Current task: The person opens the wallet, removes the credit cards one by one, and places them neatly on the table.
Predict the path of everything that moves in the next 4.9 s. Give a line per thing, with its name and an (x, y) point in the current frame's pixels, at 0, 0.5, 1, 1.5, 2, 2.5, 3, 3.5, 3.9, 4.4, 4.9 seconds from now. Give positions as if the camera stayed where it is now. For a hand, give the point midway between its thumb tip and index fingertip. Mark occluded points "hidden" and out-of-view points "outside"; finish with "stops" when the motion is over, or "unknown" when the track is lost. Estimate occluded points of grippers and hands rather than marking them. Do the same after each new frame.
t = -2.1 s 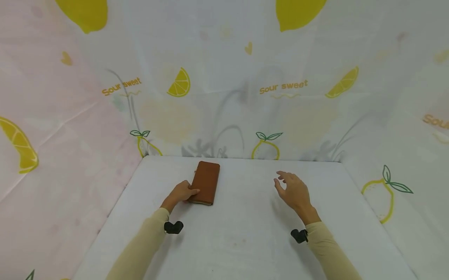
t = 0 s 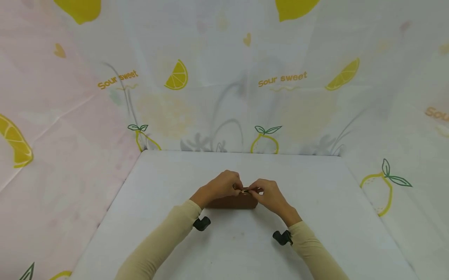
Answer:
black VIP card: hidden hidden hidden hidden hidden (236, 189) (236, 189) (234, 188) (234, 189) (234, 187) (241, 175)
left hand: (238, 193) (225, 192) (204, 192) (196, 201) (197, 194) (208, 194) (208, 198) stops
right hand: (245, 192) (245, 192) (244, 192) (244, 192) (245, 194) (245, 195) (238, 189) (236, 191) (234, 189) (234, 187) (239, 173)

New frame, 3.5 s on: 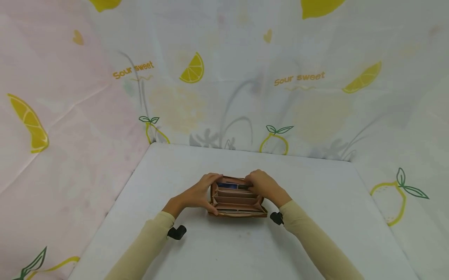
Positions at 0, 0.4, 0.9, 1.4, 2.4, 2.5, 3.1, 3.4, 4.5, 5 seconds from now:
black VIP card: (243, 187) (243, 187) (244, 186) (252, 174) (282, 176) (283, 178) (279, 182) stops
right hand: (245, 190) (243, 187) (243, 185) (250, 172) (284, 175) (284, 177) (281, 183) (280, 184) (243, 187) (242, 186)

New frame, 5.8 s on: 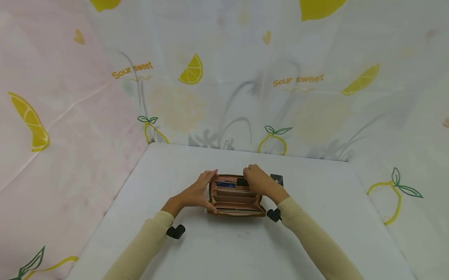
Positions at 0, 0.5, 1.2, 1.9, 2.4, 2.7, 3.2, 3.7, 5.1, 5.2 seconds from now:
plain black card: (243, 182) (244, 183) (260, 169) (292, 181) (292, 185) (290, 185) (290, 185) hidden (289, 186) (289, 186)
right hand: (243, 181) (242, 180) (260, 164) (294, 180) (296, 185) (293, 185) (290, 185) (278, 173) (230, 186) (230, 186)

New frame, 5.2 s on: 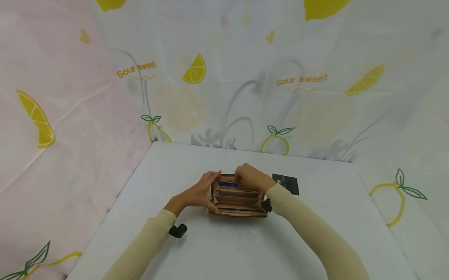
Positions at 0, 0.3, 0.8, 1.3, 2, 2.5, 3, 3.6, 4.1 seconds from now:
black VIP card: hidden hidden hidden hidden (232, 178) (241, 175) (258, 167) (293, 175) (308, 186)
right hand: (232, 185) (230, 184) (230, 183) (232, 185) (233, 179) (237, 171) (257, 164) (296, 174) (312, 185)

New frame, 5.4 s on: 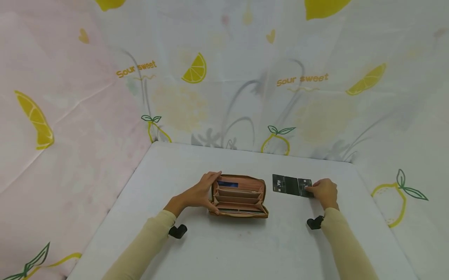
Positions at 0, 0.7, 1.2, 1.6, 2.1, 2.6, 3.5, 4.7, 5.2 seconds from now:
right hand: (307, 190) (269, 168) (223, 180) (221, 185) (220, 183) (220, 184) (221, 183) (222, 179) (222, 171)

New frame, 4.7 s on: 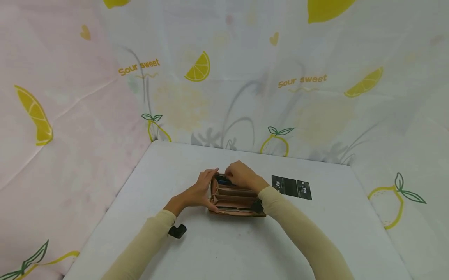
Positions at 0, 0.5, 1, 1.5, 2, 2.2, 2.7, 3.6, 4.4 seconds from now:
plain black card: (223, 179) (226, 175) (241, 163) (284, 164) (317, 180) (320, 190) (318, 192) stops
right hand: (223, 178) (224, 171) (242, 160) (287, 163) (321, 181) (324, 191) (321, 195) (312, 185) (234, 169)

